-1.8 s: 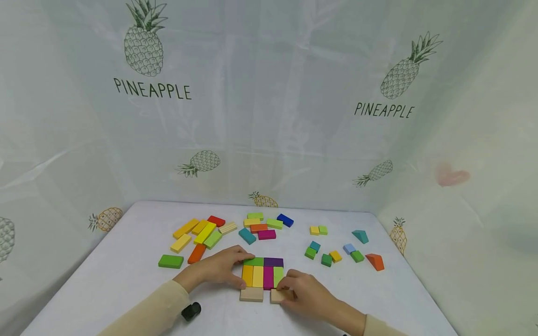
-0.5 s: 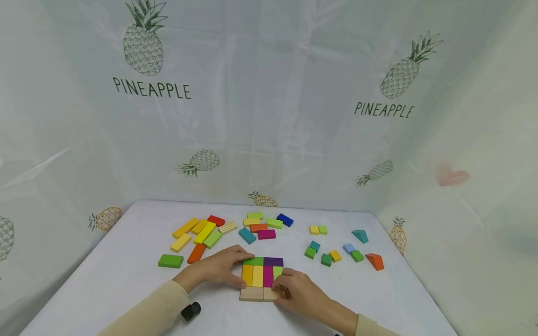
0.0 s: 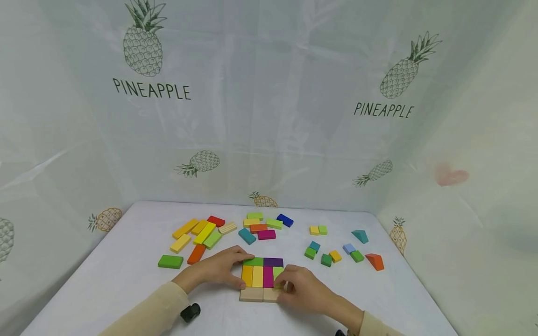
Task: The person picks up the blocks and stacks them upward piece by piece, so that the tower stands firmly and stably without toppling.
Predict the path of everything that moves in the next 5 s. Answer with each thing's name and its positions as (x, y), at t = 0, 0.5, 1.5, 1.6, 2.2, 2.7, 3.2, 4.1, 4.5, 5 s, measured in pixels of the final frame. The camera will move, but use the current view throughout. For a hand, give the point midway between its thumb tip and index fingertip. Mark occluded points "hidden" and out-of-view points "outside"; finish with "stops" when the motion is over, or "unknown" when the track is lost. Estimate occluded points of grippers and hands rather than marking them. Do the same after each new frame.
magenta block: (266, 234) (266, 234) (267, 236) (268, 237) (274, 241) (279, 241) (277, 268) (275, 274) stops
right hand: (276, 296) (280, 254) (269, 241) (269, 241) (270, 245) (276, 245) (273, 272) (272, 279) stops

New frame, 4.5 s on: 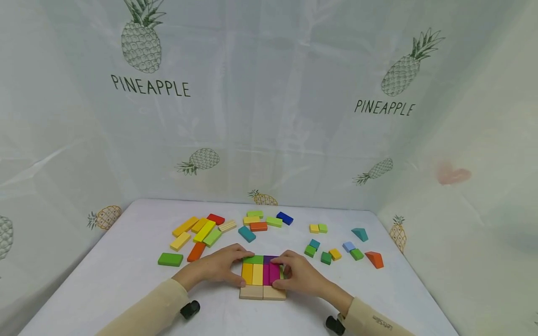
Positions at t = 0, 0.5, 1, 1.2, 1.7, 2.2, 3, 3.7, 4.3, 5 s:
teal rectangular block: (246, 233) (246, 233) (246, 233) (246, 233) (247, 233) (245, 236) (254, 270) stops
left hand: (251, 274) (251, 274) (244, 248) (245, 240) (247, 237) (245, 239) (256, 274) (256, 278) (254, 274) (207, 232)

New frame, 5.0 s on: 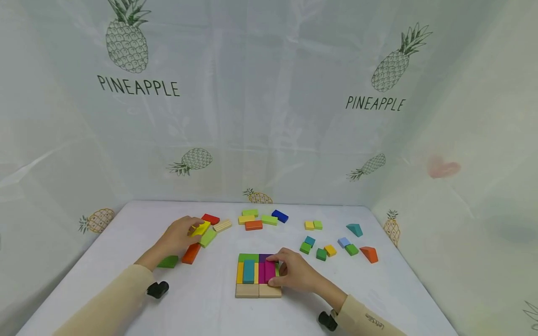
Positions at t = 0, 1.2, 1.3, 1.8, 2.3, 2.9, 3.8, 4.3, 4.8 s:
long bright yellow block: (200, 231) (195, 232) (195, 232) (195, 233) (202, 229) (238, 250) (258, 260) stops
left hand: (201, 233) (188, 239) (189, 239) (189, 239) (197, 234) (233, 256) (257, 264) stops

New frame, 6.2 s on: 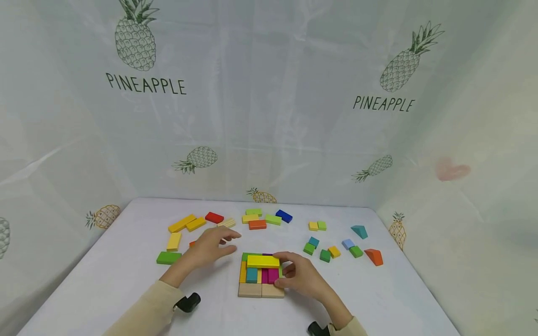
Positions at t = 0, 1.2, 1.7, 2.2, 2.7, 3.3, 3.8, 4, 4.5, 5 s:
long golden yellow block: (182, 223) (184, 221) (185, 211) (225, 230) (259, 264) (265, 270) stops
left hand: (237, 246) (178, 227) (179, 216) (222, 235) (256, 268) (262, 277) stops

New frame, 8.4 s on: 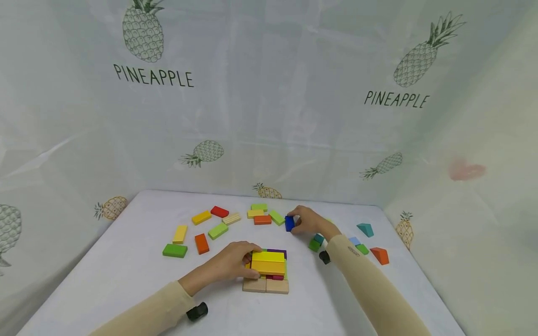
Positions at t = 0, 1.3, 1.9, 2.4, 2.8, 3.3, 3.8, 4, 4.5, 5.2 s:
dark blue block: (289, 223) (276, 260) stops
orange rectangular block: (262, 219) (262, 219) (262, 219) (262, 219) (262, 219) (263, 220) (256, 224) (255, 225) (254, 227) (254, 236)
left hand: (262, 269) (261, 269) (262, 269) (262, 261) (260, 230) (263, 228) (258, 229) (259, 229) (257, 231) (259, 242)
right hand: (291, 226) (276, 264) stops

